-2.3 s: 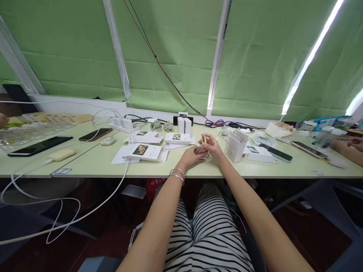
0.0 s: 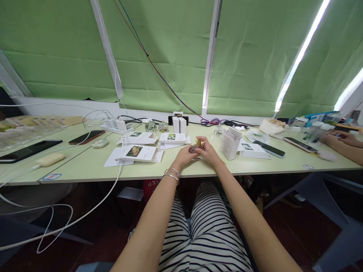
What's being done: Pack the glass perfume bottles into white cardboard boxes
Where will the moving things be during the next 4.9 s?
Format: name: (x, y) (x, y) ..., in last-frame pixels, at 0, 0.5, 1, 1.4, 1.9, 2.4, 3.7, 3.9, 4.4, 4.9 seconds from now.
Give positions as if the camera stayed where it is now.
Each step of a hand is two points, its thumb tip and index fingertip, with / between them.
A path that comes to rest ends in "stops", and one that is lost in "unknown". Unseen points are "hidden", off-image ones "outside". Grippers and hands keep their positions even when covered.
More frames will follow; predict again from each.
pink glass perfume bottle: (196, 150) (197, 150) (200, 151) (213, 139) (220, 145) (220, 145) hidden hidden hidden hidden
gold bottle cap: (199, 142) (199, 141) (195, 143) (207, 125) (229, 141) (224, 139) (217, 144) hidden hidden hidden
plain white cardboard box: (230, 144) (231, 141) (216, 144) (213, 152) (220, 154) (218, 153) (216, 149) (215, 149) (212, 152) (201, 155)
left hand: (201, 153)/(197, 152) (202, 154)/(198, 151) (205, 154)/(202, 147) (217, 141)/(214, 134) (220, 150)/(224, 141) (225, 146)/(229, 134) (214, 151)/(220, 142) (214, 152)/(218, 145) (212, 149)/(213, 138) (202, 154)/(192, 142)
right hand: (197, 149)/(196, 138) (224, 149)/(242, 139) (219, 154)/(220, 147) (217, 159)/(214, 149) (216, 159)/(214, 150) (216, 159)/(214, 150) (216, 159)/(214, 148) (216, 159)/(213, 148) (215, 159)/(211, 149) (207, 164)/(202, 152)

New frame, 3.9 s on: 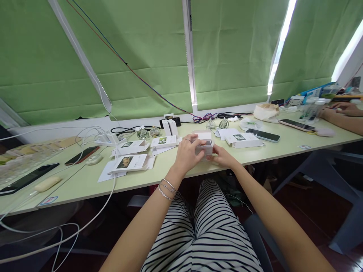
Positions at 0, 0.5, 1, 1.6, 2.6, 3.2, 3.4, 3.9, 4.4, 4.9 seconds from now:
plain white cardboard box: (205, 147) (201, 150) (189, 156) (190, 157) (189, 158) (191, 160) (191, 160) (190, 156) (191, 131) (185, 131)
left hand: (202, 151)/(204, 143) (199, 149)/(198, 137) (188, 156)/(176, 146) (190, 155)/(186, 150) (179, 141)/(182, 139) (182, 149)/(186, 146) (182, 150)/(186, 147) (183, 156)/(182, 147) (175, 166)/(176, 163) (176, 165)/(176, 164)
right hand: (206, 157)/(203, 147) (204, 158)/(201, 147) (195, 164)/(191, 153) (196, 162)/(198, 144) (196, 161)/(196, 146) (196, 162)/(199, 144) (196, 162)/(199, 143) (196, 159)/(198, 146) (193, 136)/(193, 127) (188, 137)/(190, 134)

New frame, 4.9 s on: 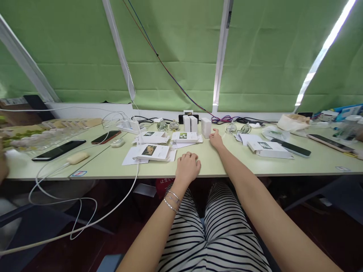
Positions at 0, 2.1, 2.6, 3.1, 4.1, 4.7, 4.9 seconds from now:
plain white cardboard box: (206, 128) (198, 122) stops
clear round glass perfume bottle: (231, 128) hidden (210, 136) (211, 140) stops
left hand: (197, 161)/(197, 159) (195, 145)/(197, 149) (209, 137)/(208, 129) (208, 141)/(212, 136) stops

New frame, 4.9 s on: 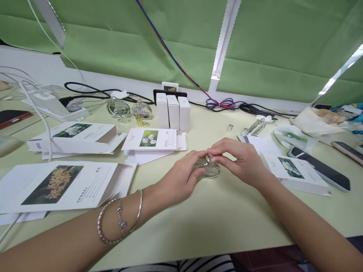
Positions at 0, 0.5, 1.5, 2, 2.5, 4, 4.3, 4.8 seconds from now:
silver bottle cap: (230, 128) (230, 128) (230, 128) (230, 128) (230, 128) (230, 128) (230, 128) (224, 137)
right hand: (213, 158)/(208, 157) (219, 156)/(207, 158) (218, 160)/(208, 162) (218, 160)/(209, 160) (219, 160)/(210, 163) (220, 158)/(209, 155) (236, 132)/(236, 115) (226, 136)/(223, 132)

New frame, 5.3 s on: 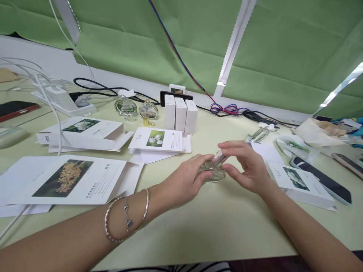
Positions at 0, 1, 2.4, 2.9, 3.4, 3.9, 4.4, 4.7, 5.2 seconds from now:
clear round glass perfume bottle: (213, 172) (209, 165) (210, 166) (217, 174) (210, 178) (205, 170) (215, 190) (217, 216) (206, 168)
silver bottle cap: (220, 157) (215, 158) (216, 157) (224, 154) (222, 144) stops
small silver spray nozzle: hidden hidden hidden hidden (218, 168) (221, 174) (224, 183) (227, 190) (207, 156)
left hand: (210, 172)/(217, 159) (202, 171)/(203, 147) (204, 174)/(213, 152) (215, 181)/(217, 158) (224, 187)/(212, 172) (220, 173)/(209, 168) (231, 202)/(215, 182) (239, 214)/(224, 192) (219, 170)/(204, 162)
right hand: (223, 168)/(221, 155) (216, 172)/(213, 151) (217, 167)/(216, 156) (230, 161)/(226, 151) (221, 146)/(220, 141) (212, 168)/(209, 170) (230, 178)/(220, 185) (234, 181)/(222, 191) (229, 149)/(220, 151)

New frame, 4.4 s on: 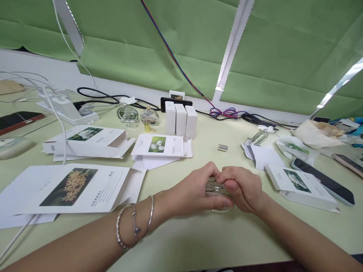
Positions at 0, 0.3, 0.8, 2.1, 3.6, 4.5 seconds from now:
clear round glass perfume bottle: (218, 195) (220, 220) (207, 173) (208, 170) (224, 140) (224, 140)
silver bottle cap: (222, 147) (222, 147) (222, 147) (229, 150) (233, 144) (233, 144)
small silver spray nozzle: (226, 187) (229, 194) (208, 161) (210, 160) hidden hidden
white carton with white flowers on green picture: (159, 147) (159, 147) (159, 147) (159, 147) (162, 151) (191, 169)
left hand: (233, 206)/(217, 187) (242, 218)/(226, 197) (220, 175)/(206, 167) (208, 175)/(208, 157) (188, 170)/(187, 150) (198, 188)/(198, 154)
right hand: (231, 183)/(222, 190) (235, 185)/(225, 196) (230, 153)/(221, 155) (230, 147)/(227, 143) (212, 159)/(205, 148) (217, 174)/(219, 181)

